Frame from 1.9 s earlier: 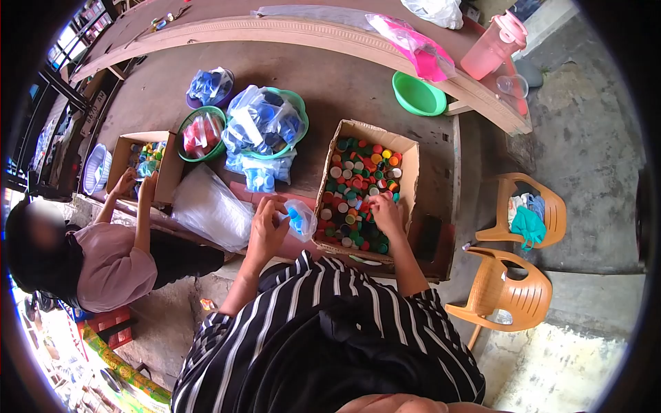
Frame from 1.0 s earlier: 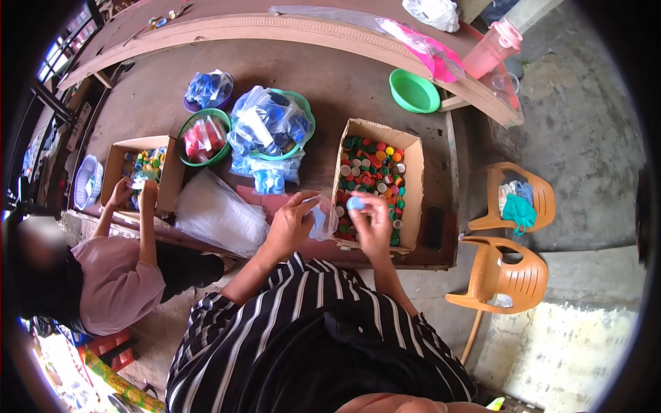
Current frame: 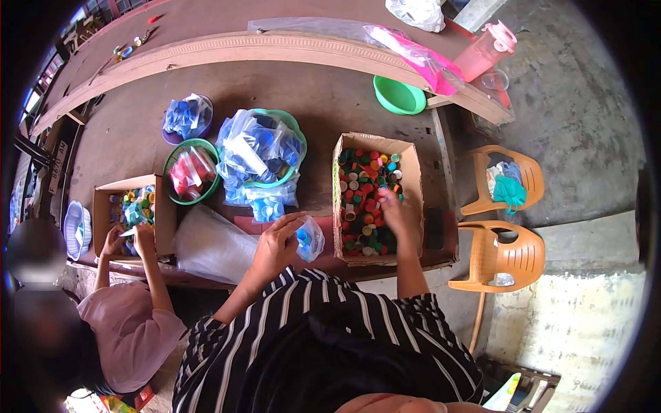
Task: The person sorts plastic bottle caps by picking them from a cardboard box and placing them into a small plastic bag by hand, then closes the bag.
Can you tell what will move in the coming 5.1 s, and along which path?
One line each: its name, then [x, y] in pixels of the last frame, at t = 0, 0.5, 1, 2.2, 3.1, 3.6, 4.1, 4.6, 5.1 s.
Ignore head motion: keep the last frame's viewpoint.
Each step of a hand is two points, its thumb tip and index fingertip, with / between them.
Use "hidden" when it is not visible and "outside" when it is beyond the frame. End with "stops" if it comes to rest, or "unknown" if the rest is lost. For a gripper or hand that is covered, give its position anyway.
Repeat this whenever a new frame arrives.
small plastic bag of blue caps: [309, 239] [304, 228] [306, 227] [309, 219] [313, 232] [317, 251] [325, 251] [331, 249] [339, 244]
left hand: [293, 235]/[304, 219] [289, 225]/[299, 210] [291, 224]/[301, 209] [295, 217]/[304, 203] [299, 228]/[309, 215] [302, 247]/[312, 233] [310, 252]/[317, 237] [315, 251]/[322, 233] [326, 246]/[332, 226]
right hand: [380, 197]/[380, 189] [385, 189]/[389, 179] [373, 194]/[375, 180] [376, 168]/[384, 151] [369, 231]/[380, 207] [359, 237]/[354, 229] [350, 236]/[347, 234] [391, 240]/[380, 241] [394, 195]/[394, 174]

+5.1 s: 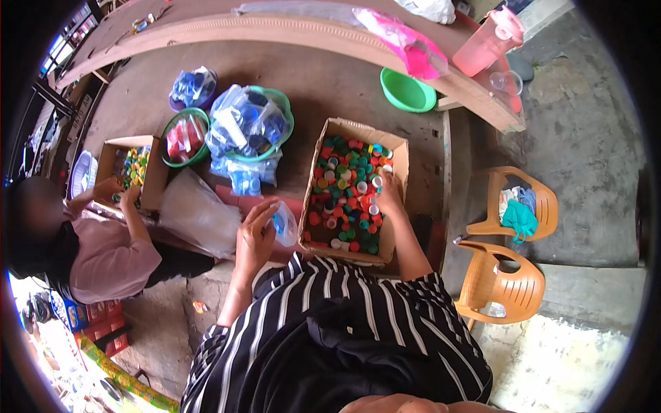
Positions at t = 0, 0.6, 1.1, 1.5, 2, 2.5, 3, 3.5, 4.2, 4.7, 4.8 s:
small plastic bag of blue caps: [283, 224] [292, 224] [295, 221] [298, 211] [297, 185] [289, 179] [278, 199] [287, 214] [259, 246] [263, 248] [265, 248]
left hand: [269, 223]/[278, 204] [278, 224]/[286, 207] [280, 222]/[289, 205] [284, 210]/[294, 193] [286, 181]/[294, 165] [279, 178]/[288, 158] [267, 200]/[271, 178] [271, 215]/[275, 198] [252, 248]/[252, 239] [249, 261]/[251, 266] [250, 259]/[252, 265]
right hand: [378, 192]/[382, 170] [368, 196]/[374, 177] [359, 184]/[358, 170] [347, 188]/[343, 174] [403, 104]/[404, 101] [404, 108]/[409, 102] [458, 176]/[465, 164] [290, 239]/[294, 201] [261, 259]/[256, 249] [273, 265]/[277, 267] [274, 264]/[279, 265]

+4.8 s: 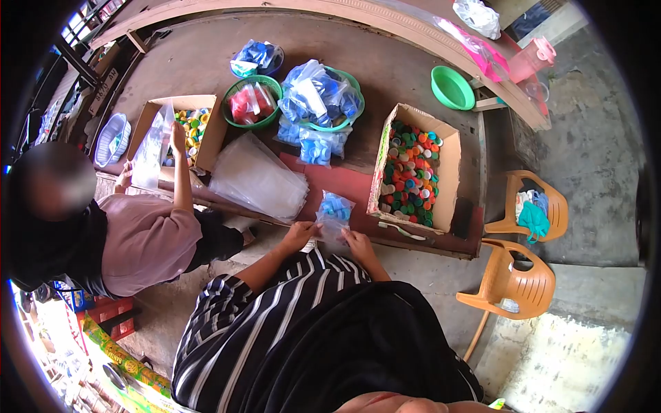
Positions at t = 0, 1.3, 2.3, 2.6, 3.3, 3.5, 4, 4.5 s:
small plastic bag of blue caps: [334, 215] [337, 216] [337, 205] [338, 208] [347, 204] [346, 194] [347, 157] [344, 159]
left hand: [321, 224]/[317, 232] [330, 231]/[323, 230] [333, 208]/[330, 201] [336, 206]/[332, 200] [333, 206]/[343, 200] [335, 198]/[344, 183] [343, 164]/[346, 144] [300, 191]/[301, 168]
right hand: [343, 231]/[344, 234] [345, 231]/[355, 229] [342, 206]/[346, 205] [344, 201]/[349, 203] [353, 194]/[353, 195] [356, 201]/[360, 195] [361, 222]/[361, 211] [360, 222]/[360, 212]

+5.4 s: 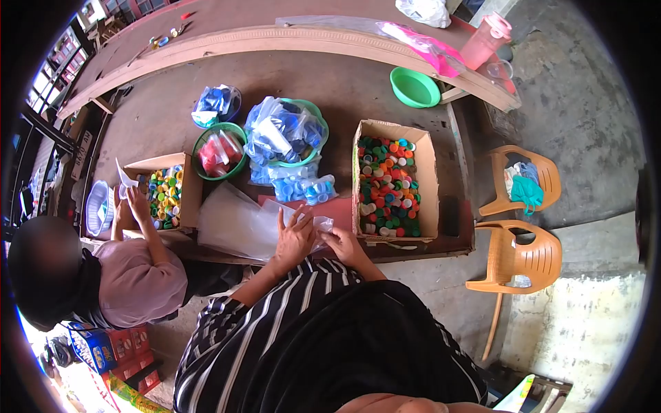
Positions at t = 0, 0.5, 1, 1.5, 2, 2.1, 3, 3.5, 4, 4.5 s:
small clear plastic bag: [313, 228] [321, 221] [362, 231] [370, 220] [378, 221] [378, 222] [378, 215] stops
teal bottle cap: hidden hidden hidden hidden [395, 200] [382, 211] hidden hidden hidden hidden
left hand: [314, 232]/[312, 222] [368, 245]/[349, 226] [350, 227]/[349, 220] [361, 216]/[367, 202] [370, 216]/[376, 201] [367, 215]/[375, 199] [366, 216]/[371, 199] [362, 219]/[370, 200] [365, 220]/[372, 201] [365, 215]/[371, 200]
right hand: [323, 238]/[321, 234] [353, 238]/[355, 233] [374, 222]/[375, 216] [402, 208]/[400, 206] [398, 200]/[403, 195] [386, 210]/[386, 206] [391, 203]/[392, 191] [389, 202]/[392, 197] [395, 196]/[394, 191] [400, 193]/[394, 183]

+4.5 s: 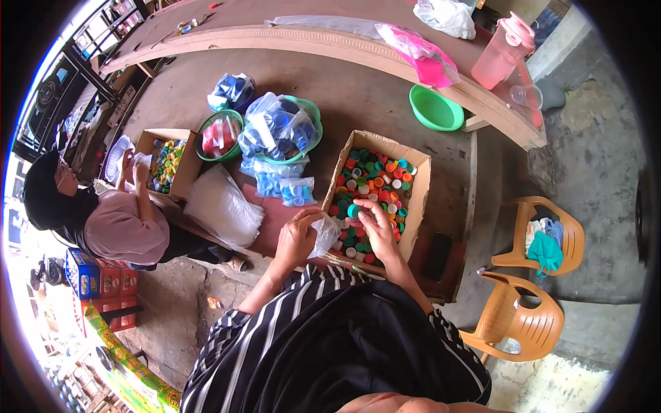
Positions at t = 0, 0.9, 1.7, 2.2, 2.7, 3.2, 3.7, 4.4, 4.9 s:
small clear plastic bag: [323, 233] [309, 231] [307, 228] [306, 228] [327, 233] [316, 234] [320, 235] [315, 218] [291, 217]
teal bottle cap: [354, 211] hidden hidden hidden [368, 212] [332, 236] [333, 230] [314, 220] hidden
left hand: [309, 228]/[321, 215] [349, 230]/[349, 220] [346, 231]/[346, 226] [340, 230]/[342, 224] [337, 224]/[328, 212] [319, 233]/[328, 227] [315, 232]/[324, 222] [296, 220]/[310, 203] [265, 215]/[280, 197]
right hand: [358, 216]/[355, 203] [363, 216]/[353, 214] [359, 222]/[354, 222] [359, 224]/[351, 225] [368, 217]/[370, 209] [333, 246]/[333, 231] [335, 240]/[337, 227] [382, 211]/[382, 203] [380, 208]/[384, 199]

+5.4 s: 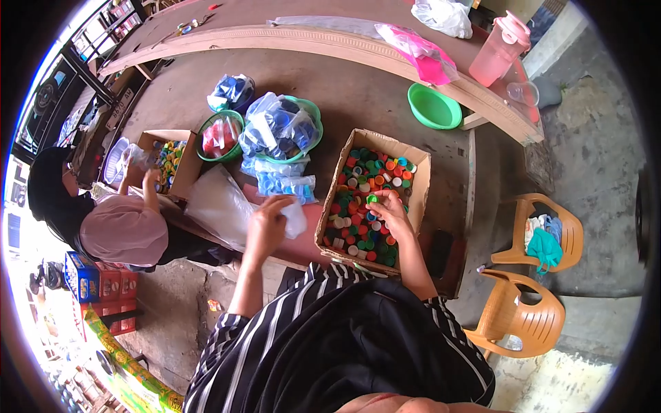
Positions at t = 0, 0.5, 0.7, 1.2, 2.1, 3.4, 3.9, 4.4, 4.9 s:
small clear plastic bag: [290, 218] [311, 212] [312, 213] [321, 215] [305, 218] [310, 216] [312, 226] [307, 227] [325, 217]
left hand: [278, 217]/[291, 200] [309, 217]/[323, 203] [307, 218]/[322, 204] [318, 214]/[331, 202] [292, 219]/[307, 201] [298, 216]/[312, 199] [297, 226]/[313, 209] [295, 226]/[308, 207] [314, 213]/[330, 199]
right hand: [372, 203]/[375, 194] [350, 195]/[350, 187] [350, 196]/[345, 188] [350, 208]/[353, 195] [367, 214]/[366, 206] [356, 229]/[357, 219] [350, 205]/[352, 194] [351, 218]/[353, 215] [348, 217]/[353, 211]

